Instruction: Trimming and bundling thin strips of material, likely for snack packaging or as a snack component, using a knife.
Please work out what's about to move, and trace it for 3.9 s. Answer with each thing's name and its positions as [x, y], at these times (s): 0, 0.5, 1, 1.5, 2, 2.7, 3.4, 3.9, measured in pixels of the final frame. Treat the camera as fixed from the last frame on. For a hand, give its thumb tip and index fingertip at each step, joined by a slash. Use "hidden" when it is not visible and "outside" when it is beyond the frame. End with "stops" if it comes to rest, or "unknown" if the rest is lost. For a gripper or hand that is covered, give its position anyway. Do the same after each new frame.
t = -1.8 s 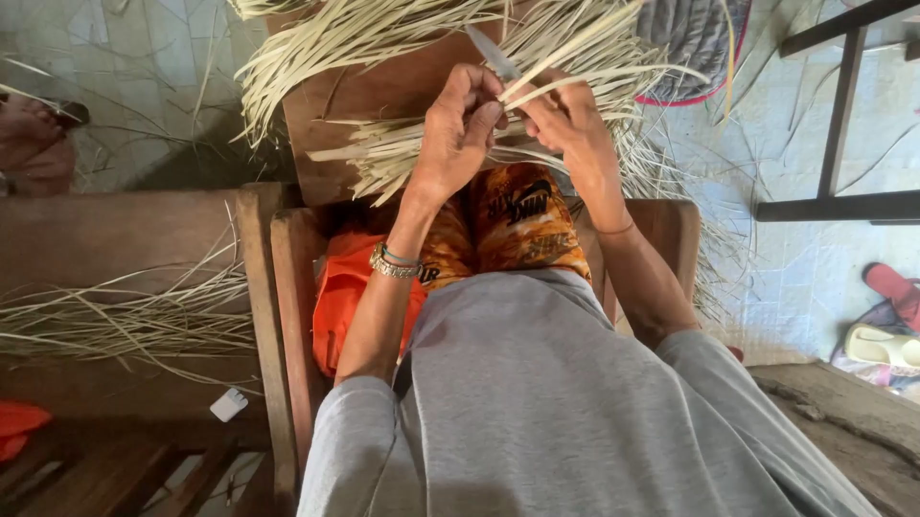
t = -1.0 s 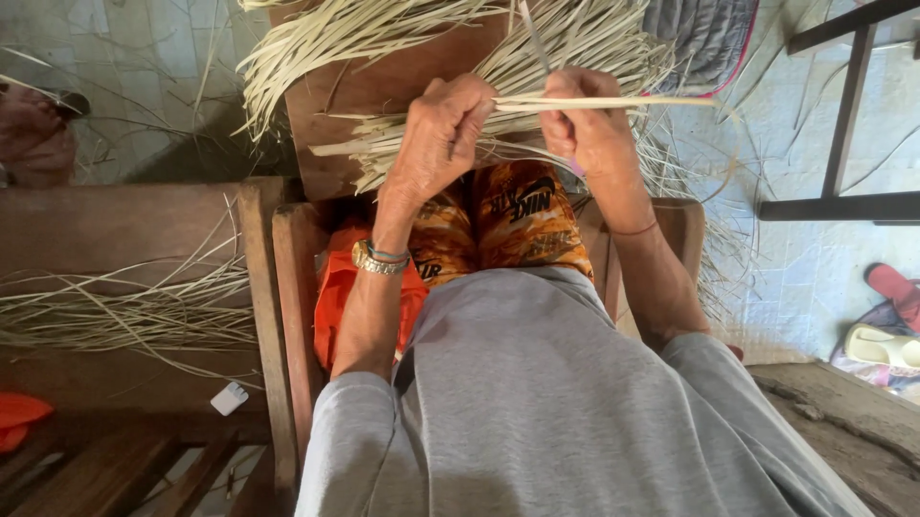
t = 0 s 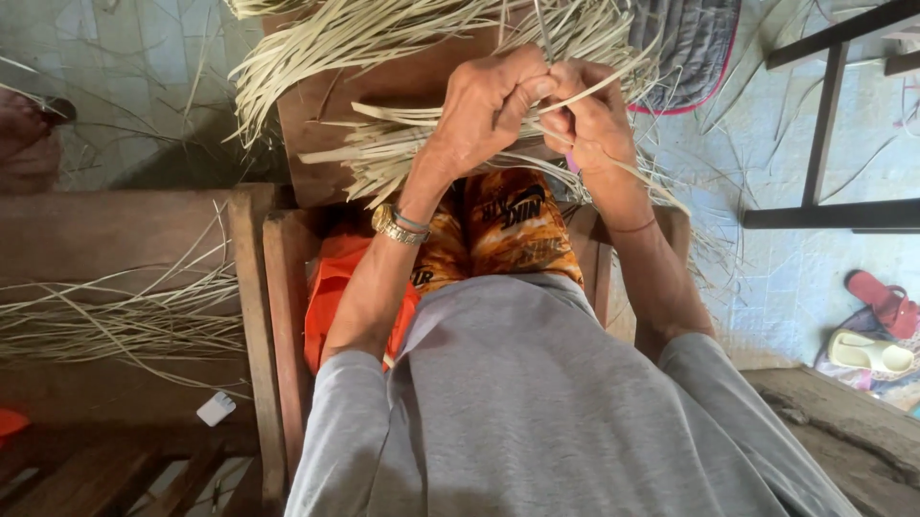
knife with pink handle: [556, 83] [615, 80] [606, 84] [625, 87] [685, 75] [571, 97] [569, 94] [572, 78]
long split palm leaf strip: [525, 108] [522, 91] [523, 96] [540, 102] [529, 97] [539, 105] [551, 114] [552, 117]
left hand: [548, 79]/[526, 94] [466, 49]/[468, 74] [559, 77]/[559, 54] [529, 62]/[514, 84] [371, 35]/[388, 25] [533, 70]/[525, 83] [519, 112]/[546, 109] [525, 133]/[545, 142]
right hand: [558, 73]/[551, 94] [622, 51]/[609, 94] [606, 66]/[601, 102] [628, 68]/[612, 107] [722, 52]/[686, 72] [556, 59]/[539, 61] [562, 64]/[578, 65] [573, 37]/[561, 62]

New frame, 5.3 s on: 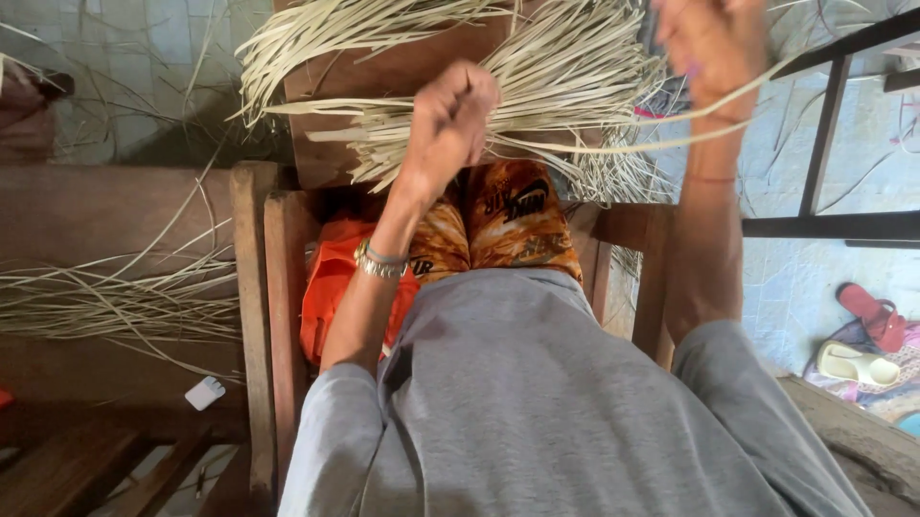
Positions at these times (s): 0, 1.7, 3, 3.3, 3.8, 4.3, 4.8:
knife with pink handle: [687, 36] [609, 73] [599, 77] [607, 82] [591, 94] [596, 98] [593, 84]
long split palm leaf strip: [525, 139] [548, 129] [556, 110] [561, 118] [562, 125] stops
left hand: [487, 92]/[494, 110] [583, 38]/[586, 32] [540, 55]/[545, 64] [537, 66]/[549, 75] [551, 64]/[553, 77] [551, 67]/[562, 77] [550, 94]/[560, 90]
right hand: [674, 4]/[671, 36] [611, 33]/[598, 78] [569, 52]/[569, 66] [578, 52]/[571, 68] [565, 60]/[570, 84] [571, 62]/[569, 78] [561, 81]/[563, 79]

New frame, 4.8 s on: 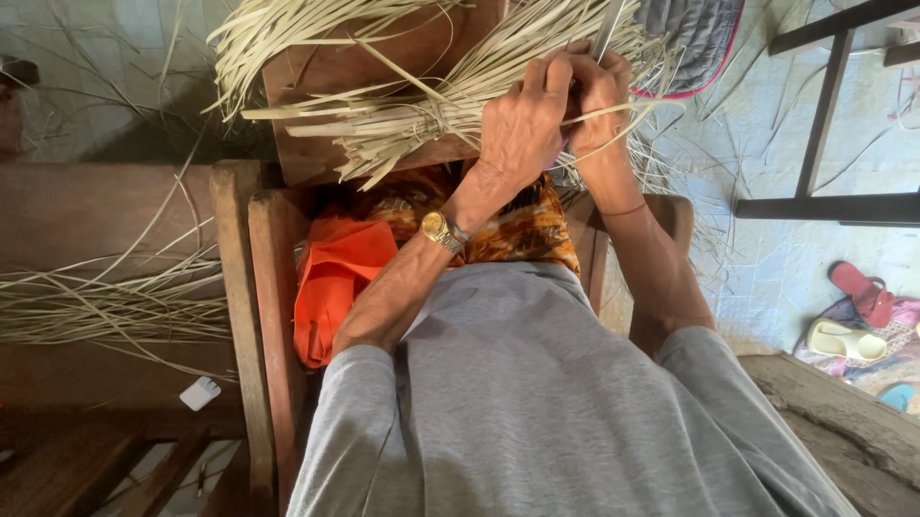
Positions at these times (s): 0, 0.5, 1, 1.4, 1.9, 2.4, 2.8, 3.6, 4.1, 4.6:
knife with pink handle: [592, 69] [590, 89] [592, 93] [601, 78] [592, 59] [632, 38] [589, 64] [594, 77] [630, 69] [602, 86]
long split palm leaf strip: [563, 118] [559, 121] [567, 125] [573, 125] [574, 108] [566, 91] [536, 103] [530, 120] [540, 107] [538, 75]
left hand: [546, 80]/[557, 76] [543, 68]/[550, 79] [560, 62]/[559, 79] [552, 77]/[567, 75] [539, 110]/[564, 104] [526, 156]/[549, 159] [517, 50]/[520, 61] [491, 55]/[514, 55] [442, 21]/[443, 11] [467, 17]/outside
right hand: [557, 66]/[560, 64] [559, 60]/[556, 72] [567, 62]/[572, 74] [579, 66]/[601, 62] [588, 31]/[585, 52] outside [584, 65]/[572, 82] [573, 42]/[572, 90] [646, 21]/[625, 75] [590, 68]/[585, 67]

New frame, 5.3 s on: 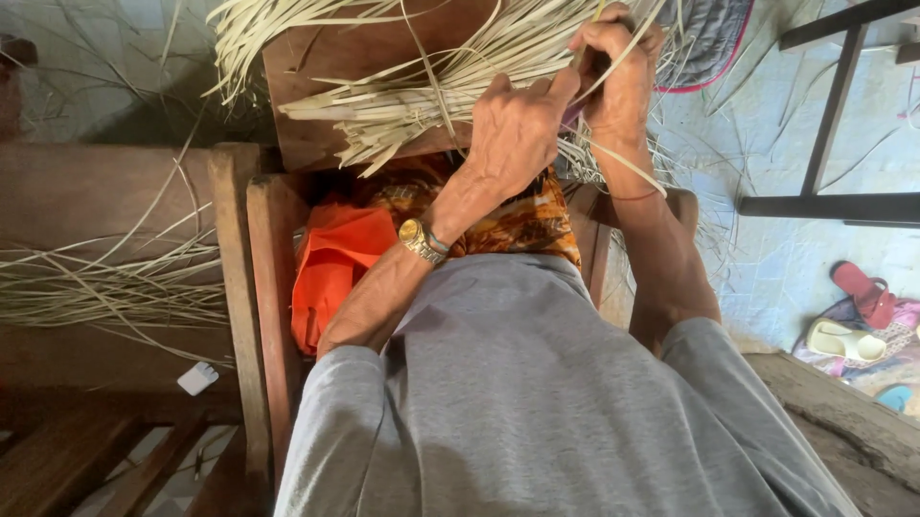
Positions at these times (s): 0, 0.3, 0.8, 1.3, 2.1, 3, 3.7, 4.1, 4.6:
knife with pink handle: [601, 69] [597, 48] [589, 41] [611, 71] [592, 93] [590, 118] [612, 70] [581, 55] [580, 80]
long split palm leaf strip: [572, 83] [567, 91] [566, 99] [581, 97] [564, 105] [546, 86] [538, 94] [545, 101] [547, 117]
left hand: [529, 101]/[568, 79] [506, 143]/[554, 117] [505, 171]/[543, 150] outside [559, 38]/[565, 49] [528, 5]/[529, 4] outside [537, 25]/[541, 38] [541, 37]/[541, 50]
right hand: [584, 38]/[583, 50] [583, 18]/[574, 45] outside/[592, 20] [579, 47]/[577, 72] [561, 75]/[551, 89] [551, 106]/[544, 112] [581, 59]/[559, 68] [551, 53]/[546, 66] [546, 81]/[543, 92]

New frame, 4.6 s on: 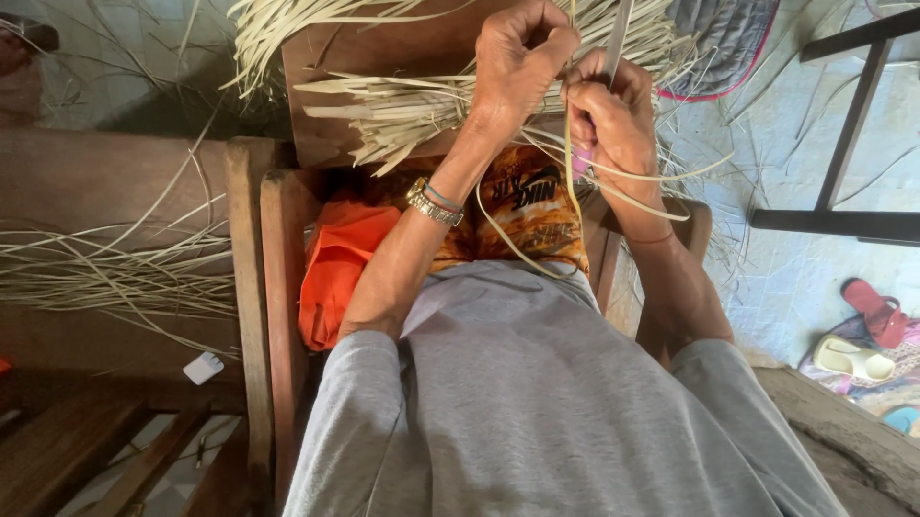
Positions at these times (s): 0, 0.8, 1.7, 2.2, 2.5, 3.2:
knife with pink handle: [604, 86] [619, 89] [631, 87] [633, 98] [635, 104] [648, 104]
long split palm leaf strip: [568, 122] [592, 122] [609, 125] [614, 128] [606, 129] [623, 136]
left hand: [567, 41]/[566, 54] [583, 38]/[577, 53] [599, 50]/[590, 59] [602, 42]/[599, 49] [598, 25]/[579, 48] [610, 50]/[612, 57]
right hand: [569, 86]/[565, 97] [577, 65]/[576, 93] [595, 65]/[600, 88] [601, 71]/[597, 89] [594, 90]/[592, 106] [610, 81]/[609, 99]

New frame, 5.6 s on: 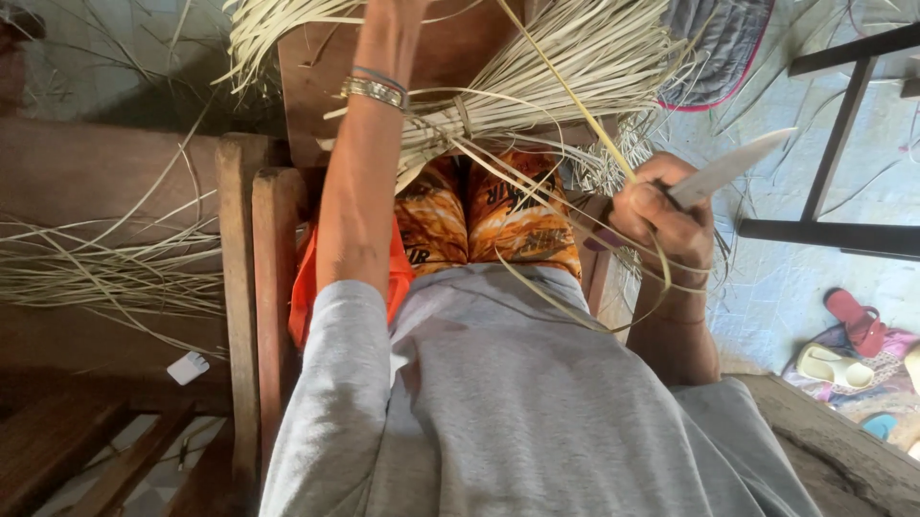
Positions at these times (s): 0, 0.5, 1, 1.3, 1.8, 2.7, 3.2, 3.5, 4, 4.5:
knife with pink handle: [676, 197] [715, 80] [726, 85] [632, 74] [611, 81] [607, 69] [620, 85] [657, 76] [634, 79] [591, 73]
long split palm leaf strip: [597, 129] [669, 138] [582, 103] [588, 103] [574, 103] [563, 87] [555, 103] [536, 88] [551, 84] [552, 78]
right hand: [634, 184]/[629, 195] [682, 38]/[674, 40] [732, 33]/[697, 62] [620, 71]/[612, 92] [599, 72]/[603, 107] [605, 59]/[607, 90] [614, 63]/[613, 102] [653, 25]/[643, 76] [631, 11]/[615, 48] [566, 61]/[567, 76]

